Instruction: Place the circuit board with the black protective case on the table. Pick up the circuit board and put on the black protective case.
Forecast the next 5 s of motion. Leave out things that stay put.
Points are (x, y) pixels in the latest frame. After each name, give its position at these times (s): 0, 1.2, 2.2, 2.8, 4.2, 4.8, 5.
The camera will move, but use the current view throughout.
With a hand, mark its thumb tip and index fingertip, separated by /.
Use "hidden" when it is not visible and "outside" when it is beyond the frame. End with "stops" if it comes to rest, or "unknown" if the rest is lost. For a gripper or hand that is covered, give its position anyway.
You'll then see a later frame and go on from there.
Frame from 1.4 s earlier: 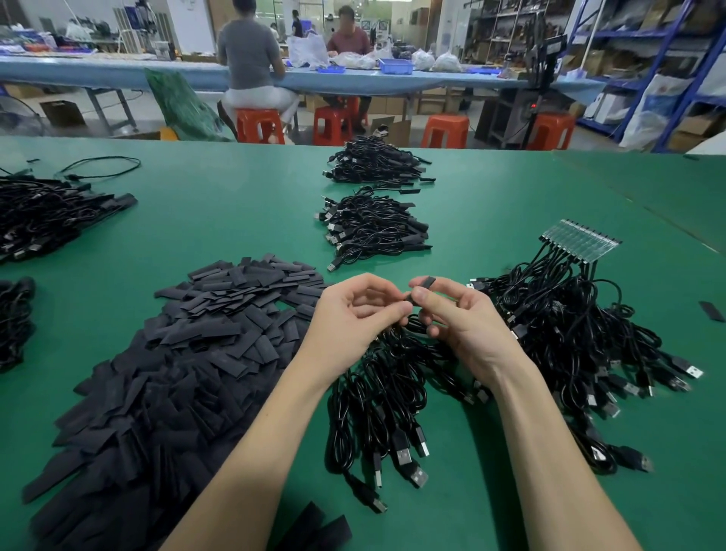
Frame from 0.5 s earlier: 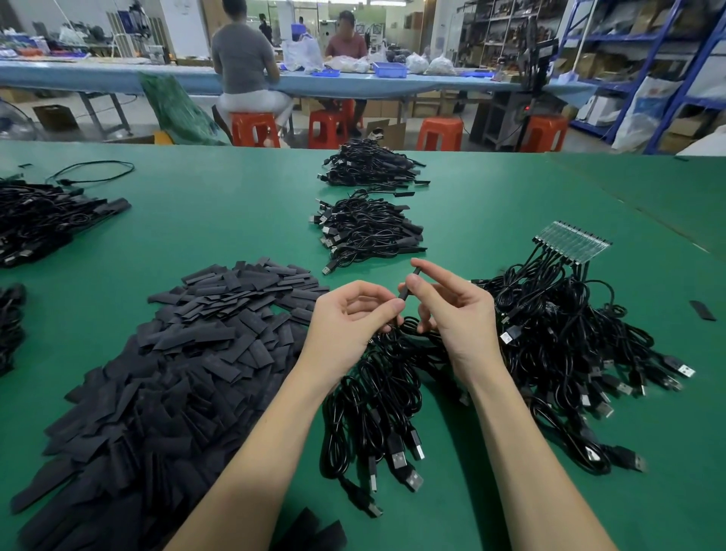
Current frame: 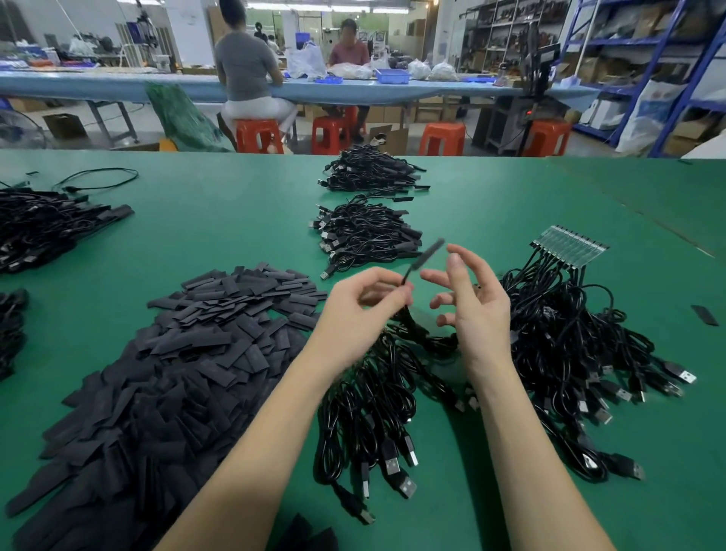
black USB cable with circuit board: hidden hidden (440, 329) (422, 343) (402, 336) (408, 338) (408, 339)
left hand: (409, 292)/(410, 289) (379, 308)/(373, 316) (391, 315)/(387, 316) (417, 295)/(413, 286) (396, 292)/(395, 287) (408, 295)/(411, 292) (410, 298)/(411, 292)
right hand: (451, 258)/(445, 252) (403, 303)/(405, 313) (425, 278)/(416, 279) (412, 269)/(414, 270) (358, 256)/(364, 247) (431, 276)/(433, 264) (431, 277)/(433, 266)

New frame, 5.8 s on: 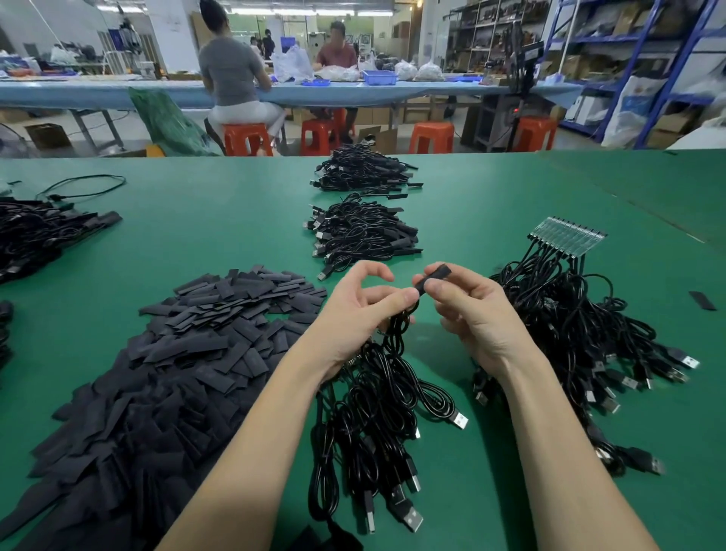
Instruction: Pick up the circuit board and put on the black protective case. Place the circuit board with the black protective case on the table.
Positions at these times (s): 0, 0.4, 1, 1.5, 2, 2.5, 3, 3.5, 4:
black USB cable with circuit board: (397, 335) (401, 338) (399, 330) (400, 331) (398, 330) (398, 327) (409, 275) (369, 214) hidden
black protective sleeve: (433, 278) (445, 270) (441, 271) (437, 275) (430, 277) (422, 275) (437, 245) hidden hidden
left hand: (416, 292)/(396, 279) (418, 311)/(407, 305) (414, 299)/(414, 290) (421, 299)/(421, 292) (418, 300)/(411, 289) (412, 295)/(406, 291) (408, 289)/(408, 275) (363, 217)/(362, 213) (362, 266)/(364, 270)
right hand: (426, 284)/(422, 272) (440, 269)/(435, 263) (435, 271)/(429, 263) (433, 276)/(425, 264) (423, 278)/(416, 267) (418, 277)/(423, 255) (452, 257)/(458, 249) (402, 297)/(400, 307) (368, 321)/(369, 327)

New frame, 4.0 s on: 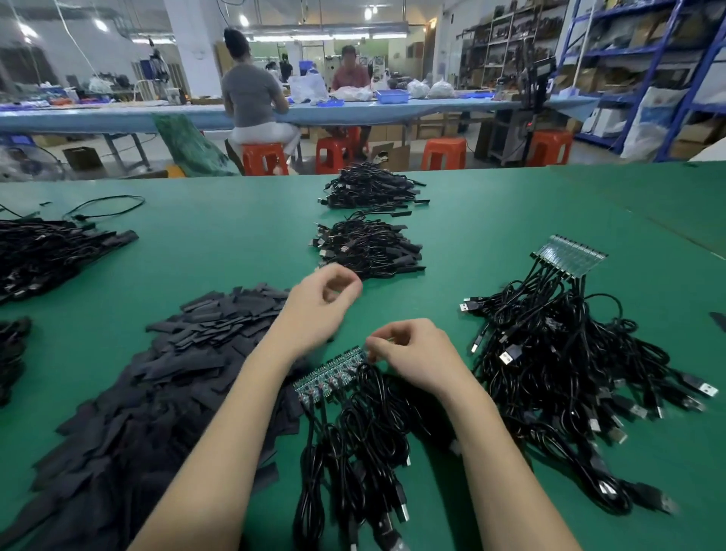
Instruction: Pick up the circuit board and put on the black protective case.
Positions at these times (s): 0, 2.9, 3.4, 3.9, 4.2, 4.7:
black protective sleeve: hidden hidden (438, 287) (433, 291) (418, 309) (426, 301)
right hand: (365, 340)/(366, 346) (326, 267)/(334, 264) (427, 287)/(431, 283) (421, 293)/(429, 285) (412, 313)/(412, 302) (420, 297)/(416, 299)

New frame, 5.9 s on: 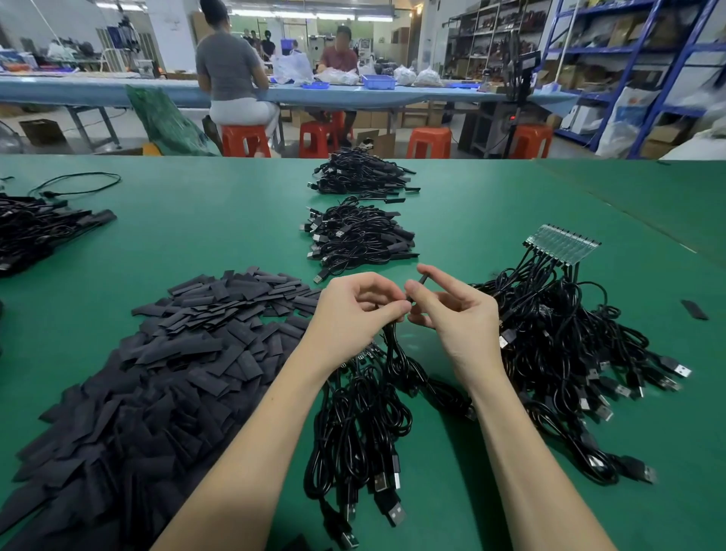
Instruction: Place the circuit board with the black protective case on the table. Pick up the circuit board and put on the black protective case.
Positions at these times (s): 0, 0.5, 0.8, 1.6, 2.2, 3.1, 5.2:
circuit board strip with black USB cables: (358, 425) (358, 425) (358, 425) (354, 421) (360, 423) (377, 435) (377, 435)
black USB cable with circuit board: (404, 366) (383, 253) (368, 211) hidden hidden hidden hidden
black protective sleeve: (417, 286) (430, 242) hidden hidden hidden hidden hidden
black USB cable with circuit board: hidden hidden hidden hidden (418, 373) (437, 359) (418, 359)
left hand: (408, 307)/(404, 301) (391, 267)/(376, 258) (358, 204)/(361, 200) (357, 329)/(348, 326) (377, 329)/(375, 326) (386, 303)/(382, 296) (403, 299)/(404, 295)
right hand: (408, 286)/(416, 269) (444, 269)/(463, 263) (398, 304)/(403, 304) (362, 325)/(367, 327) (368, 317)/(370, 326) (405, 274)/(408, 278) (394, 260)/(412, 255)

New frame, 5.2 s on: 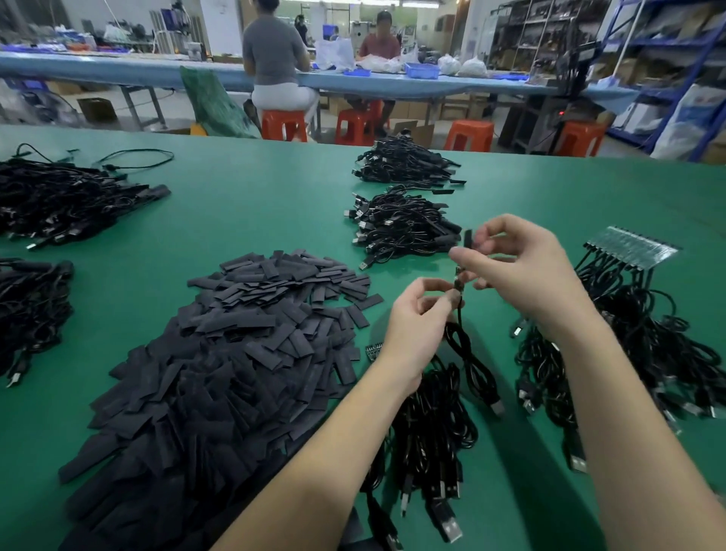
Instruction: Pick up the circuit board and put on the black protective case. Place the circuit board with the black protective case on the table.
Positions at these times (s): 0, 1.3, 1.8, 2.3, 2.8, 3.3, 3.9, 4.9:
black USB cable with circuit board: (467, 354) (457, 363) (470, 360) (468, 361) (465, 360) (463, 355) (472, 285) hidden
black protective sleeve: (467, 240) (514, 268) (507, 275) (500, 279) (489, 284) (478, 279) (522, 245) hidden
left hand: (455, 291)/(456, 288) (466, 301)/(481, 300) (478, 307)/(472, 300) (480, 313)/(476, 306) (476, 310)/(468, 302) (468, 302)/(461, 292) (481, 309)/(464, 284) (426, 257)/(413, 248)
right hand: (452, 251)/(471, 247) (509, 274)/(503, 264) (500, 271)/(493, 269) (495, 282)/(485, 277) (483, 287)/(472, 284) (478, 272)/(476, 258) (529, 236)/(534, 225) (411, 328)/(423, 341)

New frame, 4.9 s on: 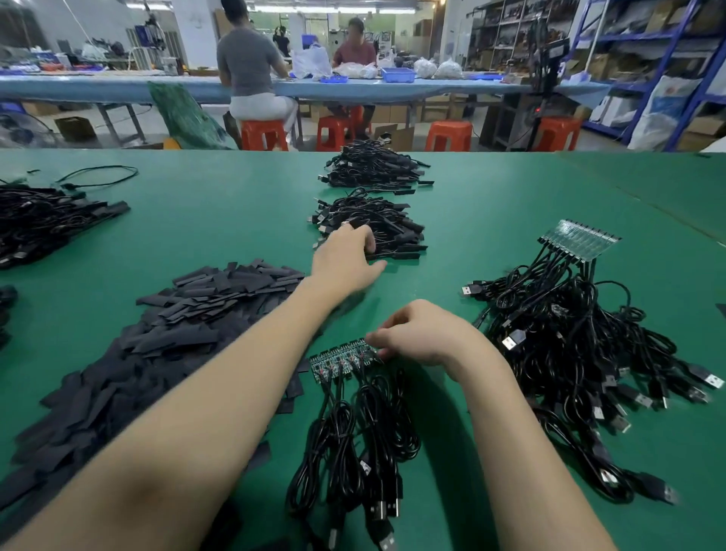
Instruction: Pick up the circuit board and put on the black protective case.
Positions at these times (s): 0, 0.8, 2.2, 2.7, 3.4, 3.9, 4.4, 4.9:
circuit board strip with black USB cables: (355, 432) (358, 394) (348, 422) stops
black USB cable with circuit board: hidden (406, 387) (416, 372) (428, 362) (417, 362) (409, 362) (401, 367) (395, 367)
black protective sleeve: hidden hidden hidden hidden hidden (396, 224) (425, 263) (424, 267)
left hand: (384, 260)/(371, 251) (385, 309)/(379, 297) (377, 315)/(367, 305) (428, 305)/(421, 294) unknown
right hand: (364, 334)/(378, 347) (381, 294)/(383, 309) (403, 282)/(409, 292) (409, 270)/(412, 279) (304, 332)/(308, 296) (396, 231)/(414, 235) (422, 267)/(417, 256) (421, 273)/(418, 258)

